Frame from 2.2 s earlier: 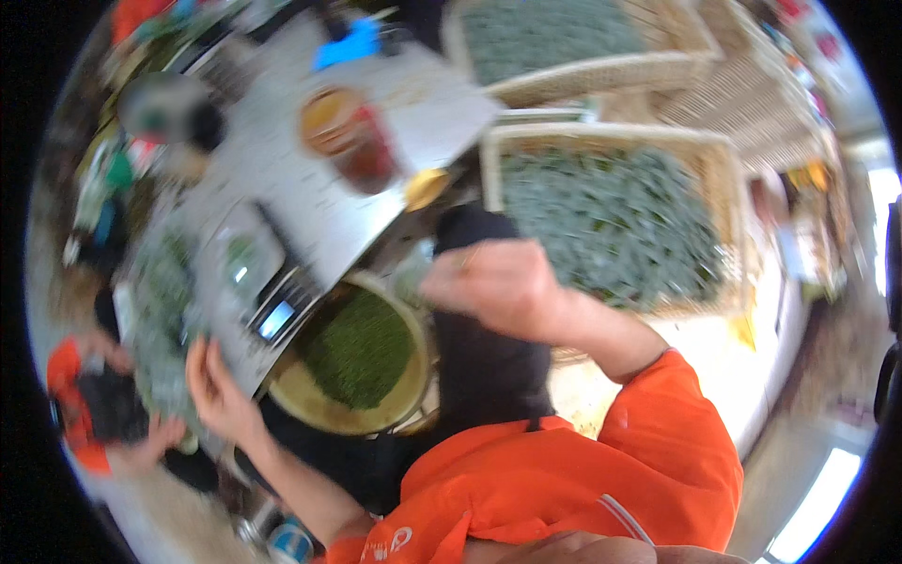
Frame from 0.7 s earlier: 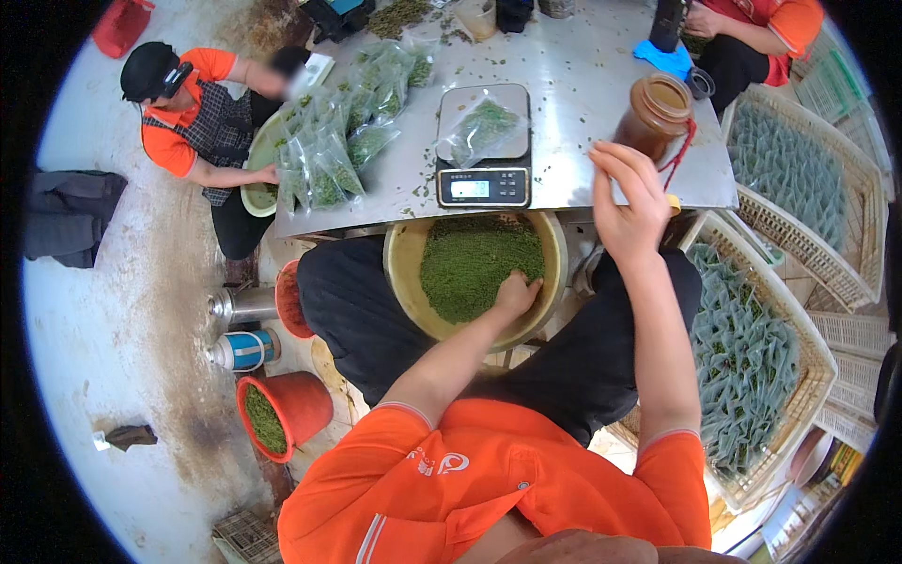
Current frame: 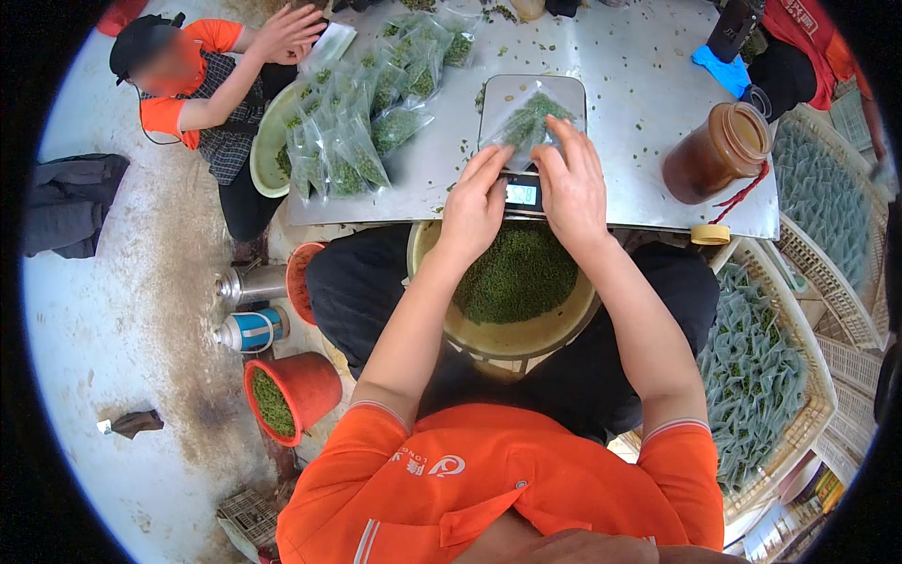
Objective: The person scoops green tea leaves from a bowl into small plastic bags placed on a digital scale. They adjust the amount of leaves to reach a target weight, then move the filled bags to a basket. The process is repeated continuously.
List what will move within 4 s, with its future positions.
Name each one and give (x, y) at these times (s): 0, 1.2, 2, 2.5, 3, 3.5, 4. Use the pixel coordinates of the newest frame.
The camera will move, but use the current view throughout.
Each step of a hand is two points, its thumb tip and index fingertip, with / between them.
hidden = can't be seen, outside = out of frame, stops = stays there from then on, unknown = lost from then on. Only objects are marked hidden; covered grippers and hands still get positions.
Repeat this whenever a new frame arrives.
small plastic bag of tea leaves: (530, 124) (548, 167) (740, 349) (813, 411) hidden hidden hidden
small plastic bag of tea leaves: (399, 130) (408, 118) (534, 133) stops
left hand: (501, 180)/(509, 154) (421, 129)/(411, 125) (488, 230)/(496, 221) (553, 318)/(557, 311) (554, 336)/(554, 326) (556, 296)/(527, 310) (541, 290)/(544, 286)
right hand: (544, 166)/(540, 150) (554, 177)/(553, 168) (741, 366)/(748, 365) (809, 417)/(812, 411) (796, 398)/(804, 389) (741, 288)/(745, 278) (615, 157)/(612, 146)

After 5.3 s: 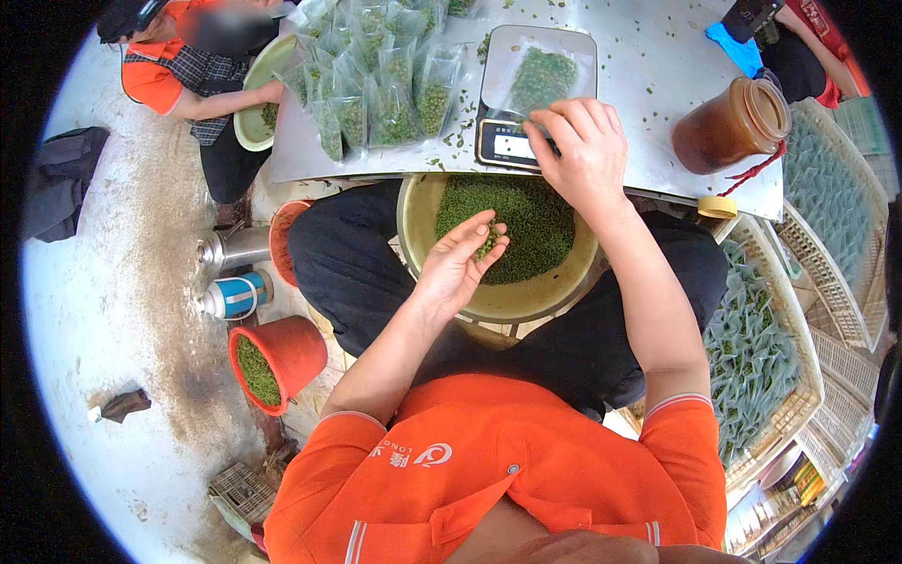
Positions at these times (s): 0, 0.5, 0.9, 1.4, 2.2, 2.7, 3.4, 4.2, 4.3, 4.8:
left hand: (479, 227)/(493, 221) (497, 142)/(506, 129) (496, 210)/(508, 197) (498, 222)/(507, 206) (470, 210)/(498, 214) (449, 208)/(492, 211) (451, 163)/(489, 152) (433, 169)/(434, 162) (432, 174)/(436, 164) (500, 190)/(499, 184)
right hand: (533, 129)/(540, 112) (542, 120)/(548, 116) (595, 102)/(599, 92) (601, 107)/(603, 99) (599, 109)/(600, 103) (595, 110)/(597, 104) stops

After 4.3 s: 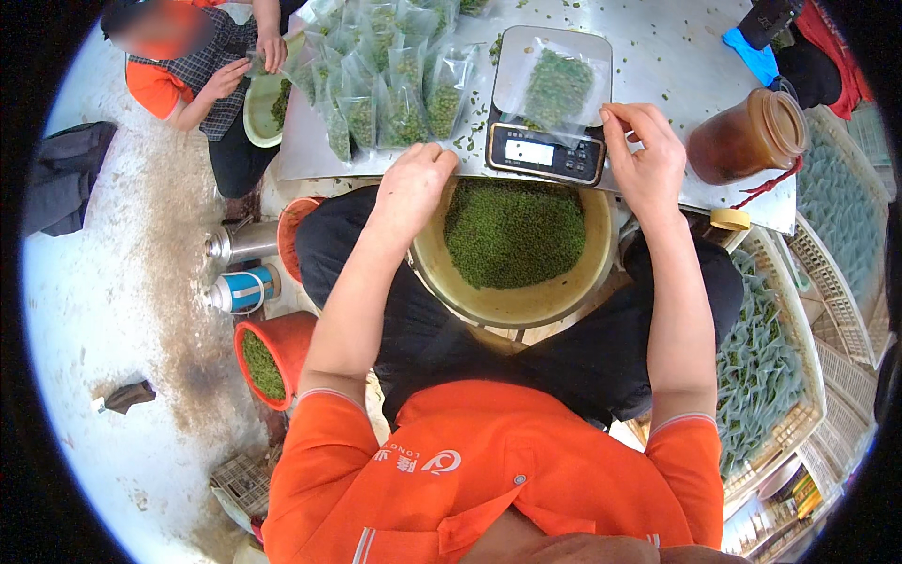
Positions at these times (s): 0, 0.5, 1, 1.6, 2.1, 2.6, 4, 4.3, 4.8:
small plastic bag of tea leaves: (557, 87) (557, 87) (562, 88) (557, 120) (551, 129) (546, 130) (818, 428) (789, 420) hidden
left hand: (443, 174)/(447, 165) (511, 193)/(510, 187) (530, 169)/(535, 132) (523, 146)/(557, 117) (528, 169)/(555, 139) (533, 171)/(550, 148) (545, 204)/(550, 190) (568, 232)/(572, 220) (516, 284)/(503, 274)
right hand: (607, 116)/(610, 112) (609, 119)/(611, 114) (580, 132)/(583, 118) (550, 137)/(550, 97) (564, 143)/(563, 107) (569, 149)/(567, 123) (817, 422)/(816, 428) (785, 408)/(783, 410) (782, 373)/(793, 367)

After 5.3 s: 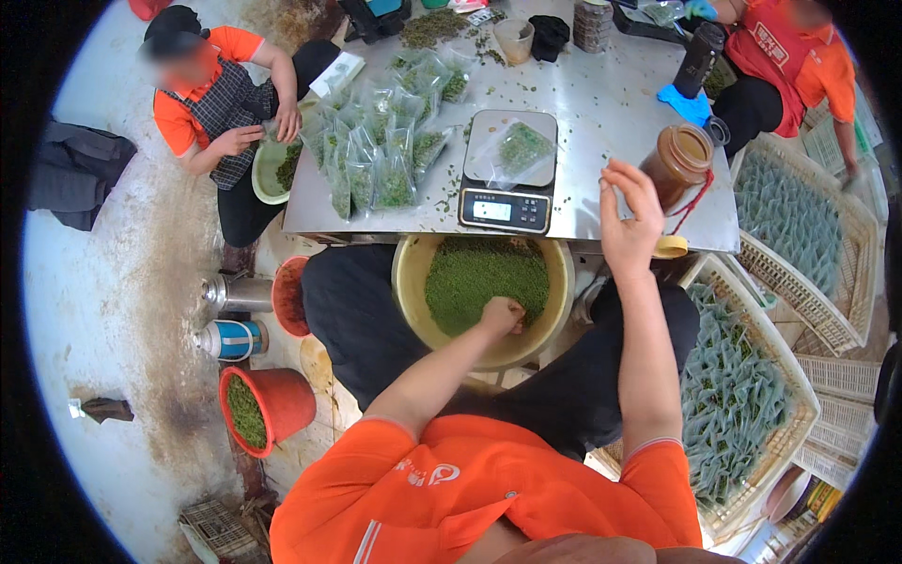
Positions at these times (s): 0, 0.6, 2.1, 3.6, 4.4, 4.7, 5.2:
small plastic bag of tea leaves: (517, 151) (517, 151) (508, 185) (539, 298) (759, 438) hidden hidden
left hand: (522, 311)/(519, 314) (470, 199)/(474, 186) (479, 211)/(496, 190) (464, 151)/(484, 139) (525, 315)/(526, 308) (539, 341)/(540, 332) (486, 303)/(486, 292)
right hand: (606, 187)/(608, 177) (562, 180)/(560, 171) (509, 193)/(516, 161) (550, 328)/(552, 315) (754, 441)/(757, 440) (757, 395)/(765, 387) (572, 177)/(579, 154)

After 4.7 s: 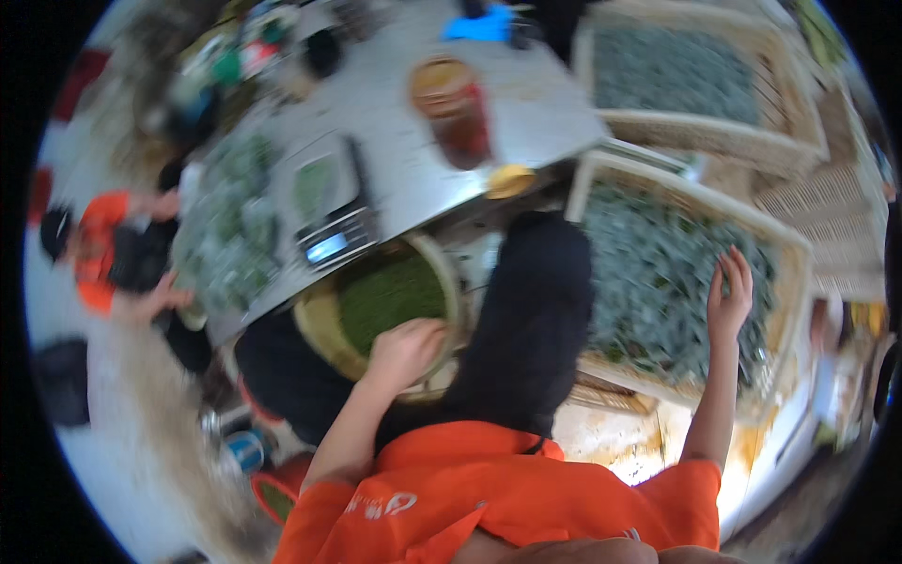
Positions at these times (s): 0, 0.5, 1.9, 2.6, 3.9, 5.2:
clump of green tea leaves: hidden hidden (309, 233) (305, 232) (346, 304) hidden
left hand: (441, 337)/(439, 328) (372, 329)/(368, 319) (306, 253)/(298, 252) (297, 250)/(293, 246) (341, 313)/(332, 299) (343, 299)/(339, 286)
right hand: (722, 269)/(726, 257) (359, 185)/(349, 163) (349, 211)/(338, 206) (332, 242)/(328, 236) (357, 309)/(356, 299) (403, 324)/(396, 309)

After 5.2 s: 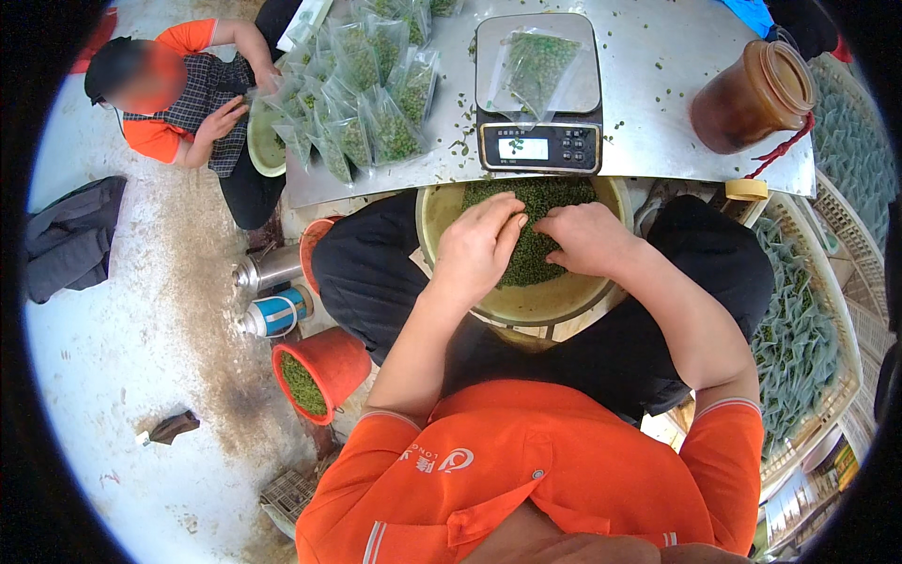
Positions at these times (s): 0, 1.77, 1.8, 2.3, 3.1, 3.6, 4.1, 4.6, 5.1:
small plastic bag of tea leaves: (536, 73) (499, 135) (499, 136) (501, 140) (500, 146) (503, 143) (540, 161) (836, 412) (818, 386)
left hand: (513, 212)/(513, 194) (500, 183)/(510, 146) (500, 183)/(510, 145) (506, 198)/(517, 145) (508, 201)/(517, 151) (515, 205)/(518, 156) (456, 245)/(456, 226) (602, 291)/(610, 283) (607, 294)/(614, 286)
right hand: (554, 260)/(551, 240) (531, 151)/(524, 113) (531, 151)/(524, 113) (530, 156)/(522, 120) (533, 159)/(522, 120) (533, 158)/(524, 122) (565, 194)/(567, 185) (832, 418)/(835, 419) (822, 388)/(822, 382)

